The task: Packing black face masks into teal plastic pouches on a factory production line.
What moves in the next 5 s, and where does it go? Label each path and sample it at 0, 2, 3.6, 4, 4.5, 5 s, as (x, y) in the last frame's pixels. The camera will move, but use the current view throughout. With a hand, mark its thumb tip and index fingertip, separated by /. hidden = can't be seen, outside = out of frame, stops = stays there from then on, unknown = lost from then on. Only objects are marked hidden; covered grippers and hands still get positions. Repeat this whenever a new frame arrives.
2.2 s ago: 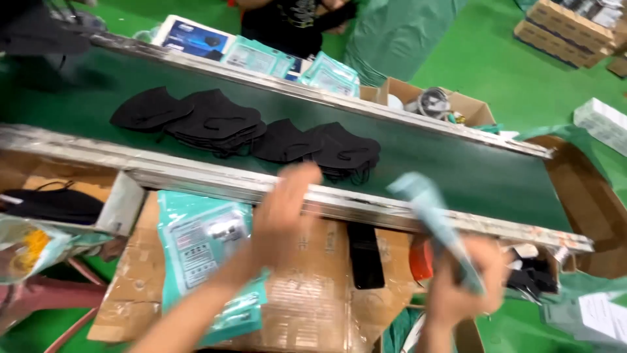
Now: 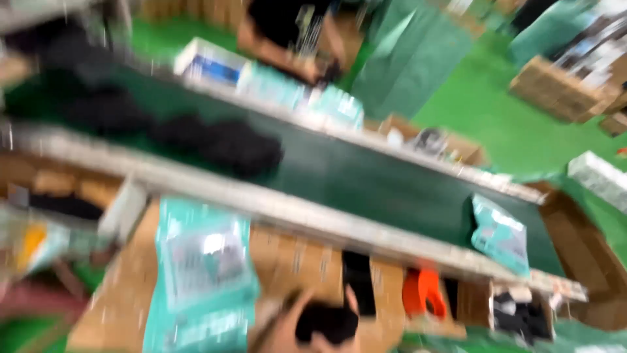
teal plastic pouch: (204, 270) (204, 270) (285, 283) (302, 314) (305, 341) (439, 261)
stack of black face masks: (326, 322) (239, 288) (281, 283) (297, 321) outside hidden

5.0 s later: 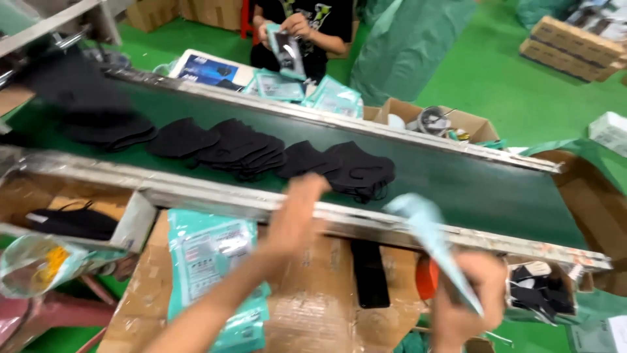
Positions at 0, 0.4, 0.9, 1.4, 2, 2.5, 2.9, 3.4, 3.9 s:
teal plastic pouch: (436, 245) (503, 206) stops
teal plastic pouch: (214, 265) (214, 265) (214, 265) (214, 265) (214, 265) (214, 265) (214, 265) (202, 249) (224, 245)
stack of black face masks: (345, 168) (358, 166) (393, 286) (389, 316) (343, 295) (344, 289) (344, 284) (250, 296) (266, 286)
black face mask: hidden hidden (366, 179) (364, 196) hidden hidden hidden hidden hidden
left hand: (319, 220)/(327, 207) (345, 185)/(357, 165) (359, 279)/(373, 260) (350, 179)/(343, 172) (338, 342)/(315, 270) (341, 318)/(321, 258) (284, 310)/(285, 283) (218, 281)/(217, 270) (229, 296)/(229, 284)
right hand: (430, 258)/(448, 258) (408, 285)/(413, 268) (384, 278)/(403, 253) (385, 328)/(394, 306) (340, 316)/(376, 266) (331, 312)/(371, 265) (356, 297)/(361, 283) (273, 281)/(279, 267) (271, 277)/(280, 266)

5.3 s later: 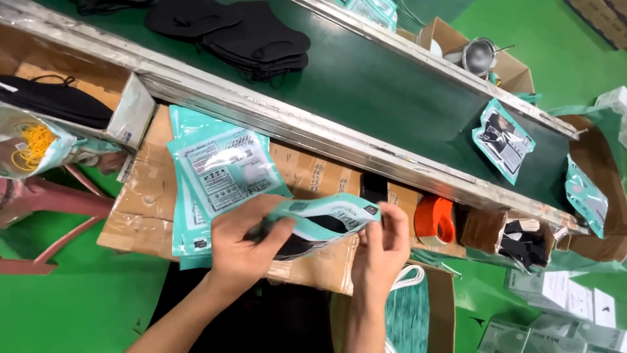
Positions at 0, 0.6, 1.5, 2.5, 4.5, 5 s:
teal plastic pouch: (318, 224) (318, 248) (461, 123) (555, 177) stops
teal plastic pouch: (228, 174) (228, 174) (228, 174) (228, 174) (233, 174) (323, 219)
stack of black face masks: (312, 233) (303, 257) hidden hidden hidden hidden
stack of black face masks: (243, 35) (243, 35) (243, 35) (350, 230) (279, 214) (329, 223)
left hand: (289, 218)/(288, 205) (298, 228)/(298, 223) (189, 28)/outside (331, 268)/(323, 204) (252, 221)/(241, 200) unknown
right hand: (368, 221)/(378, 207) (359, 227)/(358, 229) (400, 173)/(434, 147) (337, 249)/(374, 211) (291, 236)/(297, 216) (342, 243)/(359, 222)

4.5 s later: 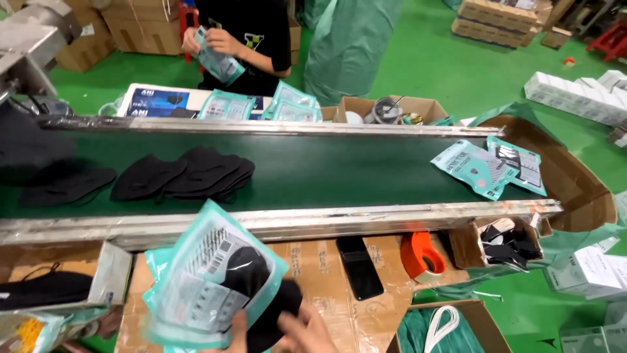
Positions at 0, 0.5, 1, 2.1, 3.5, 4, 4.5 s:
teal plastic pouch: (214, 279) (293, 286) (297, 295) (281, 337) outside (307, 336) (329, 319)
stack of black face masks: (260, 299) (289, 287) (292, 302) (275, 351) hidden hidden hidden
right hand: (283, 317)/(285, 294) (320, 301)/(327, 275) (343, 273)/(344, 266) (316, 312)/(318, 309) (302, 344)/(303, 336) (309, 288)/(310, 292) unknown

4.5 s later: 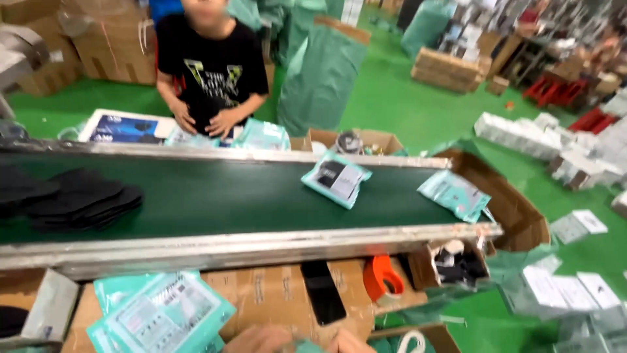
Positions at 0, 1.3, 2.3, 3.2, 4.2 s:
teal plastic pouch: (302, 347) (344, 211) stops
teal plastic pouch: (167, 316) (167, 316) (167, 316) (167, 316) (148, 321)
stack of black face masks: (83, 199) (83, 199) (247, 284) (261, 296) (138, 341)
left hand: (277, 345)/(282, 336) (88, 226)/(89, 194) (281, 350)/(252, 280) (297, 325)/(282, 289) (171, 339)/(178, 322)

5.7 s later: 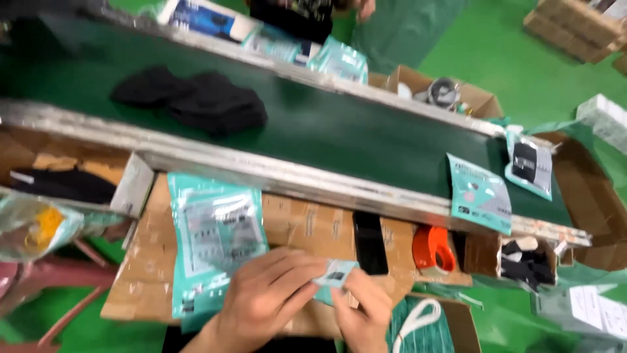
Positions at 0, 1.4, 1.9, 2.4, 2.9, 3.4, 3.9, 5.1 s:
teal plastic pouch: (328, 279) (400, 156) (389, 149) stops
teal plastic pouch: (219, 240) (219, 240) (219, 240) (219, 240) (219, 240) (219, 240) (222, 234) (300, 218)
stack of black face masks: (201, 101) (201, 101) (243, 99) (346, 255) (342, 271) (355, 258) (260, 270) (305, 220)
left hand: (315, 283)/(317, 268) (196, 127)/(192, 90) (236, 122)/(246, 104) (326, 288)/(318, 227) (334, 289)/(332, 245) (253, 280)/(256, 266) (237, 263)/(241, 253) (324, 313)/(331, 307)
right hand: (338, 283)/(347, 264) (394, 187)/(408, 179) (340, 229)/(343, 215) (347, 272)/(370, 235) (334, 291)/(371, 242) (370, 263)/(372, 251) (289, 253)/(292, 236) (333, 265)/(327, 257)

